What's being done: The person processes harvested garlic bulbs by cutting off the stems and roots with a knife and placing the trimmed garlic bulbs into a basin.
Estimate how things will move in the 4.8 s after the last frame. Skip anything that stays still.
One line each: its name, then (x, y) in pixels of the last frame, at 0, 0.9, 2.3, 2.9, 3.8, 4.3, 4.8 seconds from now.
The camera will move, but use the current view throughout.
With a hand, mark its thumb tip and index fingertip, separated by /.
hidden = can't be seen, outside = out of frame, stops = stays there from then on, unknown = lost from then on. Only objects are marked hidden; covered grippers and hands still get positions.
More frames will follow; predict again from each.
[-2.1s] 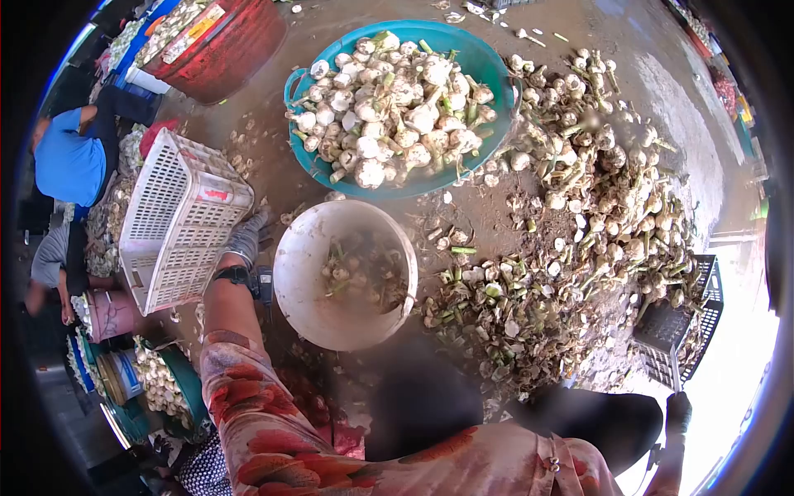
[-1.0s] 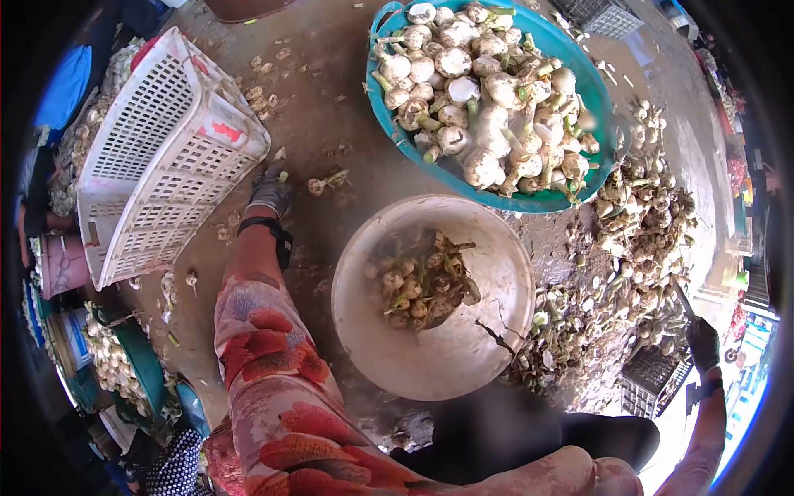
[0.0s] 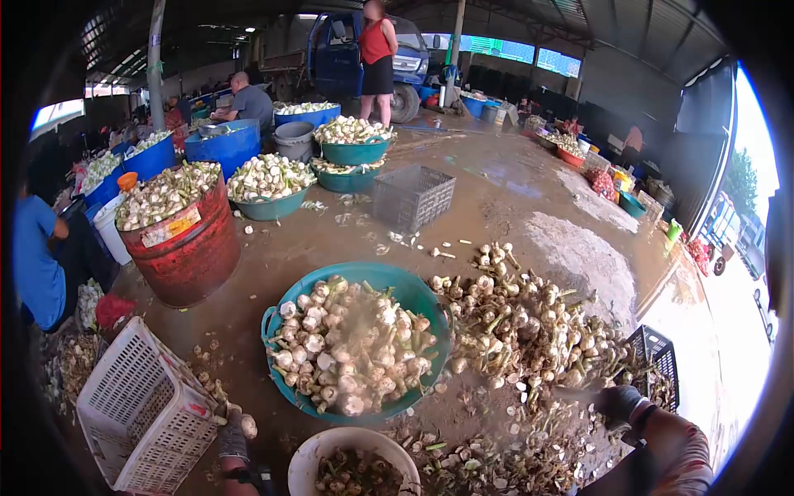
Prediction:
cleaver knife with wooden handle: (574, 393) (473, 430) (497, 418) (560, 388) (599, 367) (523, 377) (616, 337)
pair of garlic bulbs with stems: (241, 423) (369, 448) hidden hidden hidden hidden hidden
small garlic bulb with thin stem: (231, 467) (231, 467) (230, 467) (249, 480) hidden hidden hidden
left hand: (236, 409)/(235, 408) (331, 444)/(358, 428) (241, 469)/(223, 458) (239, 459)/(237, 453) outside outside (192, 442)/(193, 436)
right hand: (596, 415)/(603, 408) (487, 452)/(484, 445) (507, 437)/(507, 432) (568, 405)/(565, 399) (629, 368)/(630, 361) (544, 382)/(546, 377) (652, 350)/(644, 350)

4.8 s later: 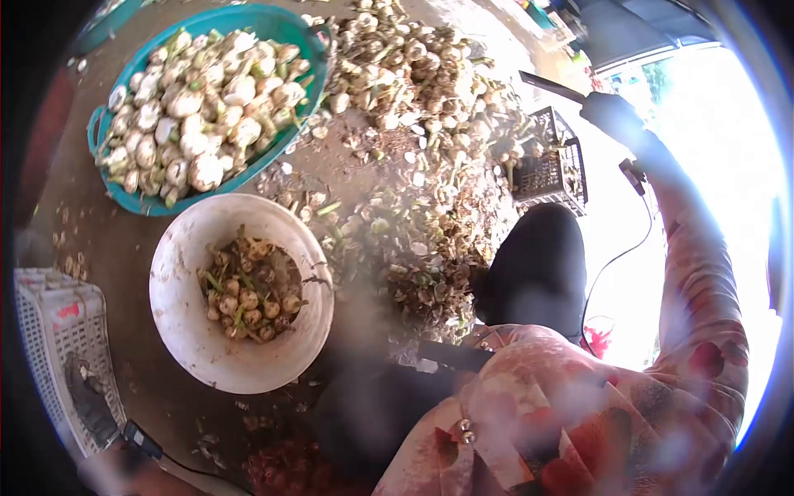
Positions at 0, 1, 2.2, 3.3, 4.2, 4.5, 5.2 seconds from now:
cleaver knife with wooden handle: (553, 87) (546, 113) (521, 107) (536, 150) (522, 145) (516, 155) (531, 178)
left hand: (82, 368)/(82, 359) (488, 70)/(471, 45) (476, 96)/(473, 83) (515, 144)/(518, 123) (500, 152)/(504, 138) (497, 150)/(493, 132) (529, 183)/(524, 185)
right hand: (597, 118)/(587, 113) (550, 132)/(553, 134) (519, 120)/(521, 117) (538, 160)/(538, 159) (525, 164)/(520, 162) (513, 169)/(515, 172) (536, 204)/(532, 189)

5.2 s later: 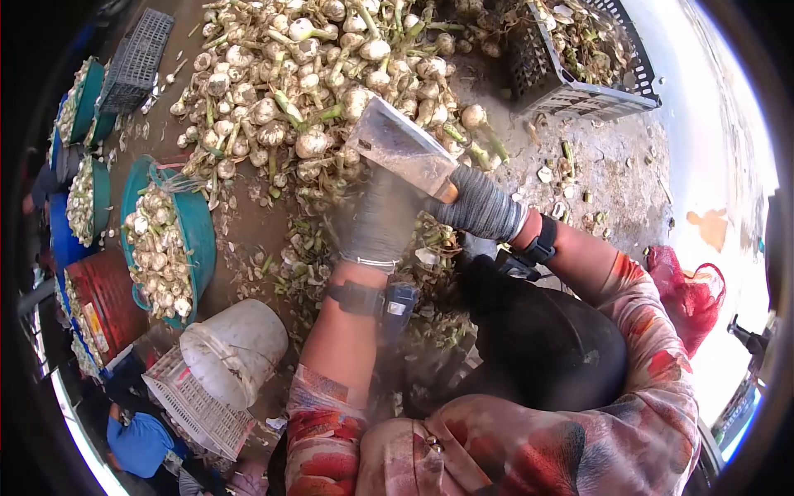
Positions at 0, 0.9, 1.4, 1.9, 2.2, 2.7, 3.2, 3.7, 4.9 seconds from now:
cleaver knife with wooden handle: (402, 146) (370, 174) (357, 261) (381, 147) (356, 198) (409, 172) (484, 118) (491, 108) (375, 245)
garlic bulb with green stem: hidden (349, 211) (363, 215) (372, 216) (378, 228) (345, 228) (143, 267) hidden hidden
garlic bulb with green stem: hidden hidden hidden hidden hidden hidden hidden (352, 214) (385, 211)
left hand: (392, 168)/(413, 155) (377, 209)/(364, 186) (382, 236)/(364, 209) (405, 222)/(358, 188) (380, 215)/(365, 194) (359, 234)/(354, 223) (149, 259)/(143, 254) (349, 228)/(347, 203) (401, 235)/(394, 214)
right hand: (428, 199)/(420, 163) (431, 197)/(432, 173) (419, 237)/(408, 225) (401, 202)/(401, 188) (392, 244)/(390, 205) (445, 191)/(458, 181) (511, 144)/(513, 127) (498, 148)/(504, 128) (438, 233)/(432, 222)

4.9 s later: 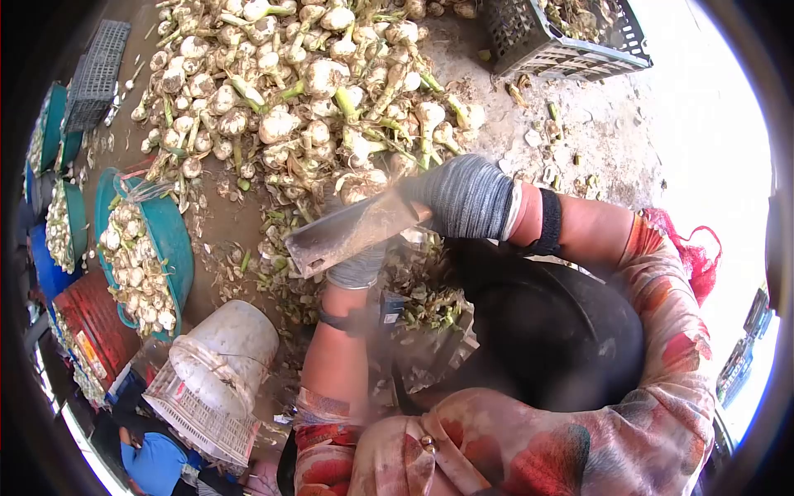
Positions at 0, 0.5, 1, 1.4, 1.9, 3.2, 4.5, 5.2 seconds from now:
cleaver knife with wooden handle: (354, 231) (382, 109) (345, 205) (336, 129) (360, 169) (405, 127) (328, 135) (365, 223)
garlic bulb with green stem: (362, 191) (363, 203) (378, 223) (374, 189) (346, 200) hidden hidden hidden
garlic bulb with green stem: hidden hidden hidden hidden hidden hidden (316, 212) (327, 226)
left hand: (382, 216)/(372, 192) (395, 202)/(346, 172) (372, 187)/(369, 175) (402, 196)/(380, 170) (361, 198)/(351, 168) (300, 169)/(289, 179) (324, 225)/(313, 180) (360, 253)/(341, 227)
right hand: (424, 210)/(416, 199) (415, 168)/(425, 162) (410, 214)/(401, 169) (392, 172)/(400, 152) (415, 186)/(419, 170) (437, 158)/(448, 142) (356, 196)/(379, 203) (418, 188)/(418, 177)

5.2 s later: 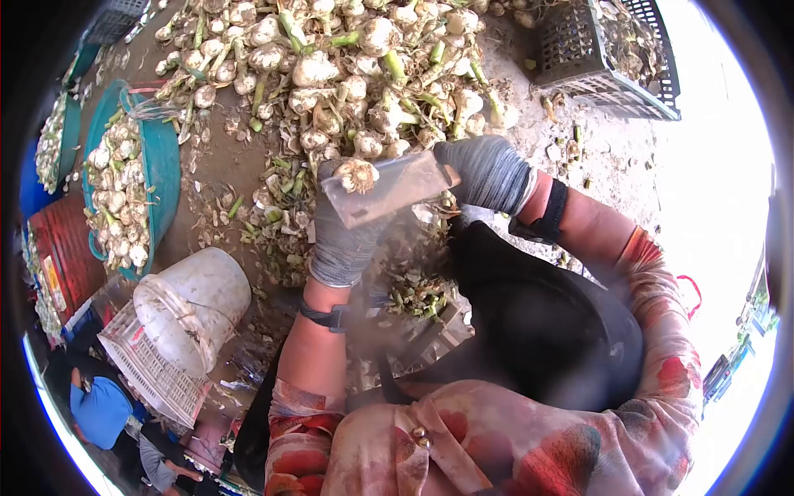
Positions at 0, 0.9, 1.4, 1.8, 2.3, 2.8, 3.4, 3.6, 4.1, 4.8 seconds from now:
cleaver knife with wooden handle: (388, 187) (344, 231) (369, 206) (469, 78) (378, 161) (353, 216) (381, 99) (381, 118) (438, 101) (376, 178)
garlic bulb with green stem: (356, 177) (335, 180) (342, 204) hidden hidden hidden hidden hidden hidden hidden
garlic bulb with green stem: hidden hidden hidden hidden (309, 146) (352, 172) (398, 173) (388, 174) (205, 214) hidden
left hand: (385, 214)/(372, 181) (365, 220)/(353, 185) (357, 239)/(345, 204) (139, 213)/(152, 191) (321, 153)/(307, 142) (369, 213)/(347, 174) (422, 190)/(380, 129) (391, 183)/(364, 147) (181, 197)/(176, 181) (387, 173)/(375, 140)
right hand: (452, 165)/(453, 155) (425, 204)/(394, 181) (433, 180)/(421, 163) (484, 120)/(493, 109) (433, 172)/(432, 155) (428, 197)/(411, 178) (411, 171)/(408, 165) (405, 193)/(393, 148) (469, 144)/(476, 138) (436, 188)/(438, 172)

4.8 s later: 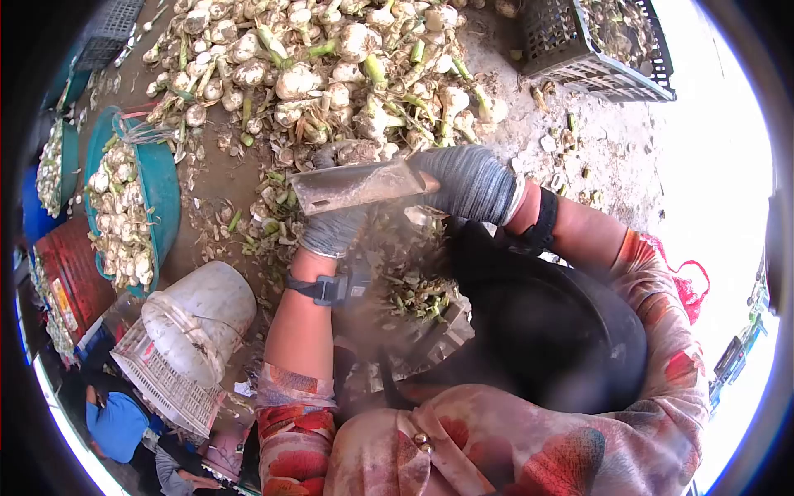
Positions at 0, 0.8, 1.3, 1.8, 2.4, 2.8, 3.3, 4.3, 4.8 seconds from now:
cleaver knife with wooden handle: (360, 186) (418, 119) (338, 188) (451, 94) (384, 189) (367, 230) (396, 178) (385, 125) (436, 118)
garlic bulb with green stem: (357, 156) (366, 199) (378, 211) (121, 244) hidden hidden hidden hidden hidden
garlic bulb with green stem: hidden hidden hidden hidden (368, 159) (370, 183) (373, 206) (391, 188) (181, 240)
left hand: (372, 179)/(358, 148) (408, 215)/(372, 169) (391, 191)/(379, 173) (145, 227)/(159, 199) (398, 187)/(382, 156) (391, 220)/(369, 174) (398, 212)/(373, 171) (378, 193)/(359, 160) (159, 243)/(168, 207)
right hand: (421, 192)/(422, 175) (447, 147)/(459, 139) (396, 213)/(390, 172) (468, 142)/(481, 139) (439, 196)/(443, 180) (434, 210)/(426, 195) (447, 184)/(449, 168) (409, 188)/(400, 161) (467, 157)/(474, 155)

